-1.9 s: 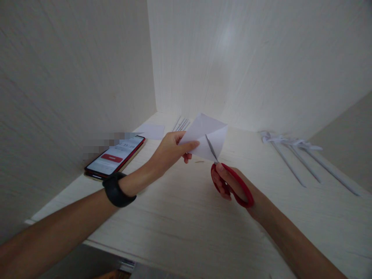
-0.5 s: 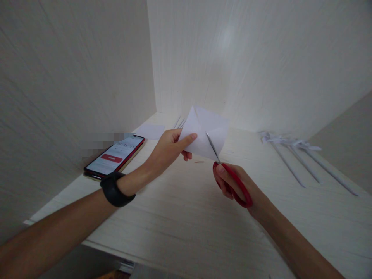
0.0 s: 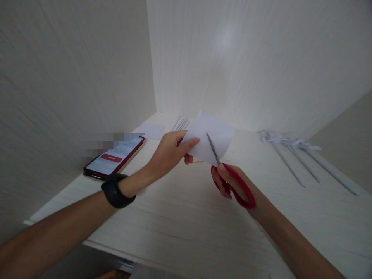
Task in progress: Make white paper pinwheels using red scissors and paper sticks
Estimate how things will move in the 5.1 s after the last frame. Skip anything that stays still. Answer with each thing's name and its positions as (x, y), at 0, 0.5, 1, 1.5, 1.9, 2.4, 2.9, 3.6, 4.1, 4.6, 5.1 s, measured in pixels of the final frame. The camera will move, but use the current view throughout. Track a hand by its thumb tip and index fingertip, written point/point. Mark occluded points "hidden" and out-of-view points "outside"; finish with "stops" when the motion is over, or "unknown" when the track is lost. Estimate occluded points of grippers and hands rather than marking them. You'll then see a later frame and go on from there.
white paper square: (208, 136) (206, 135) (205, 136) (201, 128) (199, 128) (219, 151) (221, 157) (217, 150) (197, 129) (197, 125) (210, 139)
red-handled scissors: (224, 173) (223, 172) (223, 172) (225, 171) (246, 158) (252, 157) (253, 158) (258, 154) (244, 167) (223, 174) (223, 174)
left hand: (201, 139)/(193, 153) (201, 138)/(193, 152) (201, 139)/(194, 152) (198, 133)/(191, 143) (197, 135)/(199, 138) (215, 159)/(214, 158) (217, 159)/(218, 156) (215, 156)/(211, 150) (196, 134)/(191, 129) (195, 132)/(192, 128) (207, 145)/(202, 136)
right hand: (216, 163)/(224, 183) (211, 164)/(220, 183) (210, 166)/(220, 184) (216, 164)/(224, 185) (227, 154)/(231, 164) (221, 161)/(221, 153) (221, 163)/(219, 148) (235, 156)/(236, 159) (244, 166)/(229, 178) (216, 172)/(221, 187) (216, 168)/(218, 187)

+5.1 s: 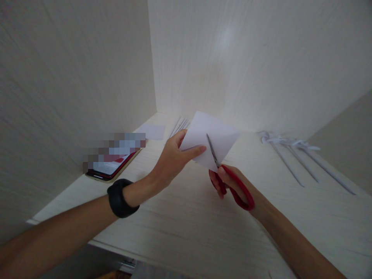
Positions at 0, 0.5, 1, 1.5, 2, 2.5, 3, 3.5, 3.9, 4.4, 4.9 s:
white paper square: (210, 139) (210, 143) (210, 142) (209, 142) (203, 136) (213, 152) (210, 169) (213, 172) (214, 175) (217, 174) (210, 157)
red-handled scissors: (223, 174) (224, 175) (224, 174) (224, 173) (223, 173) (249, 156) (242, 159) (243, 160) (244, 159) (247, 159) (248, 157)
left hand: (208, 145)/(202, 137) (208, 149)/(200, 139) (208, 149)/(199, 138) (208, 147)/(199, 138) (198, 136)/(196, 135) (206, 151)/(203, 151) (217, 159)/(214, 159) (218, 161)/(218, 159) (219, 171)/(219, 164) (215, 176)/(219, 162) (210, 156)/(207, 149)
right hand: (216, 169)/(218, 187) (219, 167)/(222, 190) (217, 167)/(222, 189) (217, 166)/(221, 188) (219, 168)/(223, 187) (234, 154)/(234, 162) (222, 166)/(222, 165) (222, 165)/(222, 164) (224, 165)/(220, 160) (226, 165)/(220, 159) (235, 155)/(237, 167)

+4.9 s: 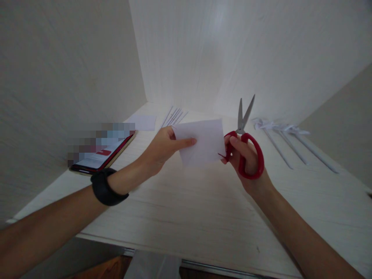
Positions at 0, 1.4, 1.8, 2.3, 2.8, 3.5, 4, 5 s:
white paper square: (201, 142) (197, 124) (199, 125) (198, 125) (199, 125) (199, 126) (199, 126) (193, 124)
red-handled scissors: (241, 139) (215, 157) stops
left hand: (201, 140)/(199, 135) (194, 125)/(194, 122) (198, 128)/(195, 125) (199, 128)/(195, 126) (197, 128)/(192, 126) (197, 128)/(192, 128) (198, 129)/(192, 129) (193, 124)/(193, 123)
right hand: (227, 138)/(230, 151) (211, 149)/(207, 171) (212, 147)/(211, 172) (210, 147)/(214, 171) (212, 146)/(217, 174) (209, 149)/(214, 173) (207, 149)/(213, 172) (205, 148)/(214, 170)

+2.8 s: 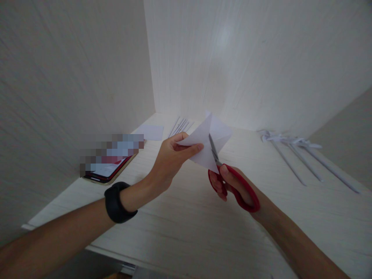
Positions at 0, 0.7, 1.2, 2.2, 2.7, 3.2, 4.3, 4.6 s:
white paper square: (208, 141) (208, 141) (208, 142) (202, 139) (205, 139) (204, 139) (188, 124) (204, 140)
red-handled scissors: (224, 174) (224, 173) (223, 173) (223, 174) (223, 174) (222, 174) (214, 177) (215, 176)
left hand: (206, 144)/(201, 141) (206, 144)/(201, 143) (207, 145)/(200, 144) (202, 141)/(202, 138) (205, 142)/(205, 140) (204, 142)/(205, 140) (189, 126)/(187, 124) (202, 142)/(201, 138)
right hand: (221, 164)/(226, 191) (218, 165)/(223, 189) (216, 165)/(221, 188) (214, 165)/(222, 186) (214, 165)/(223, 188) (215, 166)/(221, 187) (211, 181)/(213, 181) (215, 179)/(212, 172)

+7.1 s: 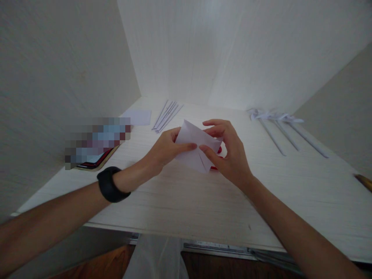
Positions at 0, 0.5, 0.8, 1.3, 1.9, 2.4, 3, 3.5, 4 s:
white paper square: (197, 147) (196, 151) (194, 151) (198, 149) (196, 149) (195, 149) (201, 157) (200, 158) (198, 163)
left hand: (200, 145)/(197, 137) (198, 146)/(196, 140) (198, 148)/(196, 142) (199, 149)/(199, 138) (200, 151)/(198, 139) (200, 146)/(197, 138) (199, 142)/(194, 135) (197, 143)/(195, 138) (203, 146)/(200, 149)
right hand: (200, 145)/(204, 136) (206, 138)/(201, 141) (196, 145)/(201, 143) (204, 136)/(205, 139) (203, 137)/(203, 141) (199, 142)/(203, 136) (204, 138)/(203, 140) (208, 131)/(207, 137) (203, 140)/(204, 143)

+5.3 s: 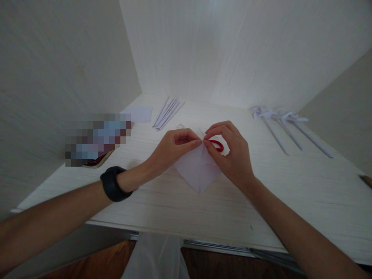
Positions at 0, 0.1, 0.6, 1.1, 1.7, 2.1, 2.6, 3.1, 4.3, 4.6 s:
white paper square: (199, 164) (199, 164) (199, 166) (200, 164) (200, 162) (196, 165) (193, 171) stops
left hand: (204, 142)/(201, 146) (204, 142)/(200, 146) (205, 141)/(202, 145) (207, 142)/(202, 144) (207, 142)/(201, 143) (206, 146)/(203, 148) (205, 150)/(202, 151) stops
right hand: (208, 141)/(206, 141) (208, 141)/(205, 142) (207, 141)/(202, 144) (209, 140)/(202, 142) (214, 139)/(203, 140) (206, 139)/(205, 142) (203, 148)/(205, 150) (203, 151)/(203, 153) (203, 144)/(203, 148) (202, 145)/(203, 148)

